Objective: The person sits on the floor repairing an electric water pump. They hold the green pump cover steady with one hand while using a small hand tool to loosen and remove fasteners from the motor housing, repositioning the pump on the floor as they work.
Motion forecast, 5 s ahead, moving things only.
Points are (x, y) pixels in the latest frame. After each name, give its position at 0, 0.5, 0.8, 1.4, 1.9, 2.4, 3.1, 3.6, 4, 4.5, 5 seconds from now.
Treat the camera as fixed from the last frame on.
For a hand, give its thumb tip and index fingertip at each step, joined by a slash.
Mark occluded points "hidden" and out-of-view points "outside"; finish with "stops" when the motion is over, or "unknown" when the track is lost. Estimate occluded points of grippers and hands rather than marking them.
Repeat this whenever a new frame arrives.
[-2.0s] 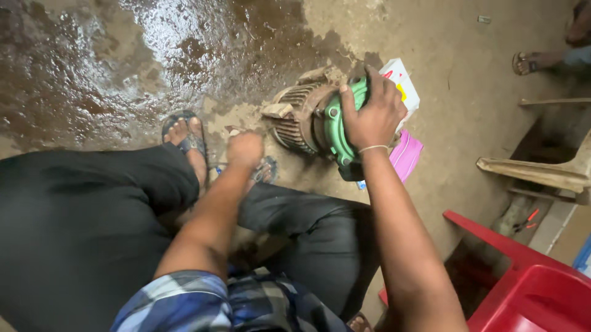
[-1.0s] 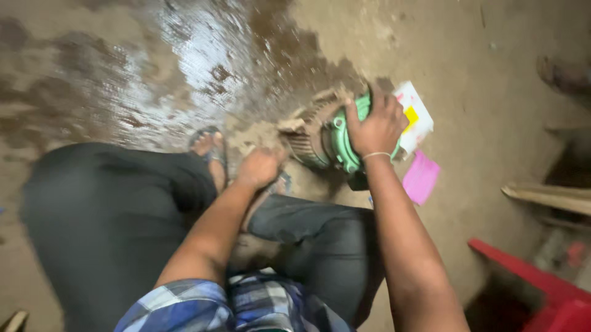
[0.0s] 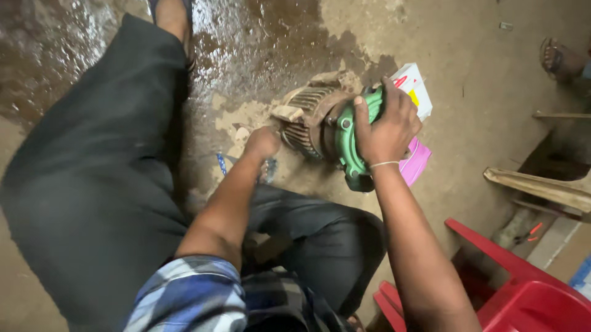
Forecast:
small hand tool with blue-tipped handle: (276, 133) (278, 133) (269, 128) (284, 129) (262, 137) (273, 128) (271, 135) (279, 144) (273, 131) (278, 132) (280, 130)
left hand: (278, 134)/(277, 130) (287, 130)/(284, 133) (276, 128)/(274, 127) (289, 124)/(284, 126) (276, 131)/(281, 132) (280, 130)/(274, 129) (276, 137)/(274, 134) (291, 143)/(299, 145) (270, 134)/(268, 132) (266, 134)/(274, 125) (282, 133)/(276, 130)

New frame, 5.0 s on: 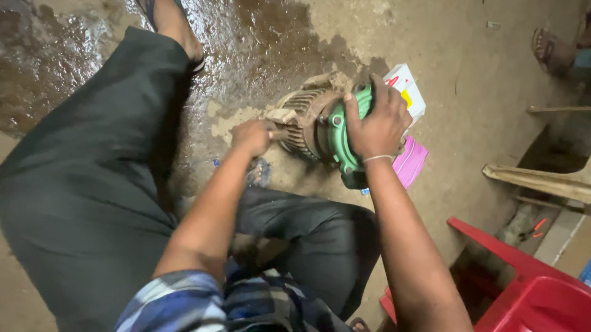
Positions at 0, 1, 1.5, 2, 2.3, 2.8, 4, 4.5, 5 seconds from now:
small hand tool with blue-tipped handle: (276, 135) (274, 122) (273, 122) (272, 123) (271, 123) (273, 119) hidden hidden hidden
left hand: (278, 138)/(272, 135) (287, 124)/(277, 128) (287, 134)/(288, 135) (291, 126)/(291, 128) (285, 136)/(286, 139) (288, 136)/(289, 138) unknown
right hand: (347, 97)/(375, 75) (364, 93)/(386, 73) (375, 91)/(394, 71) (366, 90)/(389, 70) (363, 91)/(386, 70) (356, 90)/(381, 69) (351, 167)/(372, 149) (418, 222)/(426, 205) (388, 151)/(389, 144)

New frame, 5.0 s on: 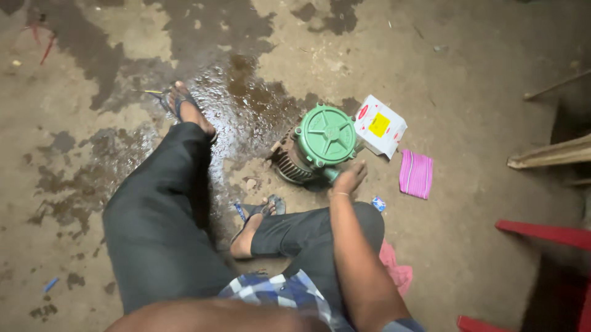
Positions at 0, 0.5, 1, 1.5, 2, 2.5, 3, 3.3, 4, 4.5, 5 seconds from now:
electric water pump with green cover: (314, 146) (329, 154) (336, 153) (327, 151) (320, 152) (316, 152) (316, 151) stops
small hand tool with blue-tipped handle: hidden hidden hidden (251, 182) (281, 167) (302, 196) (290, 177) (295, 184) (279, 196) (287, 190) (285, 185)
right hand: (367, 156)/(372, 154) (375, 167)/(371, 168) (391, 130)/(402, 126) (376, 124)/(389, 112) (366, 127)/(380, 115) (377, 119)/(393, 114) (361, 118)/(379, 108) (359, 120)/(375, 110) (353, 120)/(368, 110) stops

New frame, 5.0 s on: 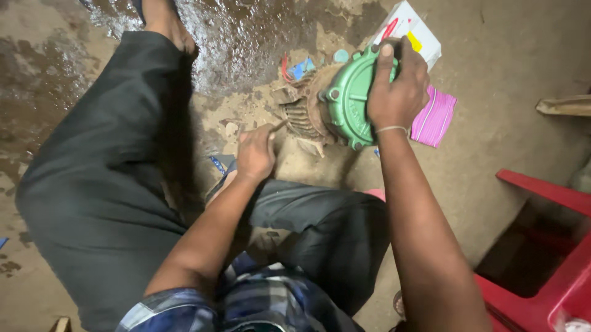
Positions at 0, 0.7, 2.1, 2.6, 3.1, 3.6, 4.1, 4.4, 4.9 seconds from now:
small hand tool with blue-tipped handle: (276, 128) (273, 132) (267, 149) (289, 153) (290, 146) (294, 145) (288, 145) (283, 141) (291, 140)
left hand: (272, 137)/(273, 128) (267, 140)/(261, 132) (275, 155)/(277, 149) (286, 158)/(287, 152) (285, 150)/(284, 149) (286, 151)/(285, 151) (281, 151)/(284, 145) (288, 150)/(289, 146) (283, 143)/(291, 138)
right hand: (384, 50)/(406, 38) (382, 53)/(402, 42) (373, 52)/(394, 47) (375, 53)/(397, 42) (383, 52)/(394, 44) (386, 55)/(397, 45) (388, 57)/(398, 52) stops

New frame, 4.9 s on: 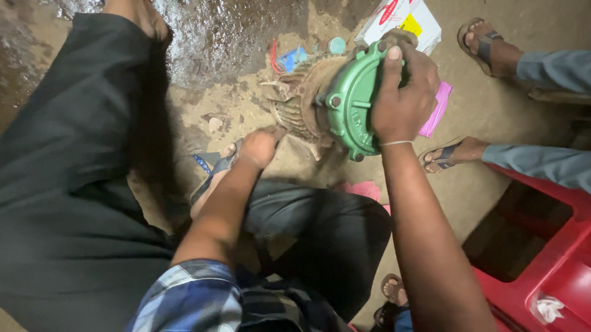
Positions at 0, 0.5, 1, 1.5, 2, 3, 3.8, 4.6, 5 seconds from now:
electric water pump with green cover: (331, 101) (331, 101) (331, 103) (334, 98) (334, 98) (333, 99) (341, 97) (311, 95) (315, 97)
small hand tool with blue-tipped handle: (280, 133) (272, 121) (263, 107) (271, 86) (278, 94) (270, 90) (274, 60) (248, 116) (253, 98)
left hand: (271, 137)/(279, 131) (264, 146)/(263, 145) (257, 117)/(260, 115) (263, 97)/(259, 91) (275, 98)/(273, 93) (263, 103)/(278, 96) (283, 68)/(278, 46) (240, 125)/(246, 116) (248, 107)/(251, 95)
right hand: (394, 53)/(400, 46) (392, 53)/(399, 47) (396, 51)/(403, 47) (396, 49)/(403, 45) (394, 46)/(402, 45) (394, 45)/(404, 43) (406, 47)/(412, 42) (373, 47)/(395, 19) (379, 54)/(394, 28)

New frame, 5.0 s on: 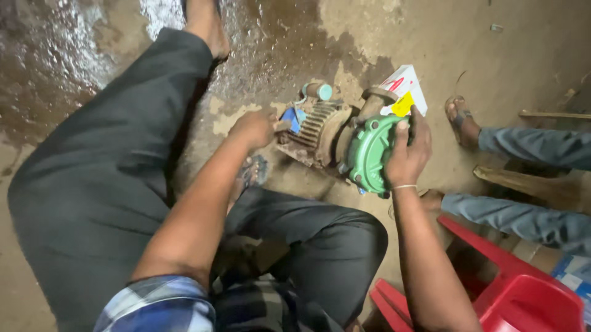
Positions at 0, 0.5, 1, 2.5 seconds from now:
small hand tool with blue-tipped handle: (279, 125) (275, 146) (272, 139) (296, 142)
left hand: (273, 132)/(277, 122) (263, 150)/(266, 148) (275, 150)/(267, 152) (278, 148)/(289, 146)

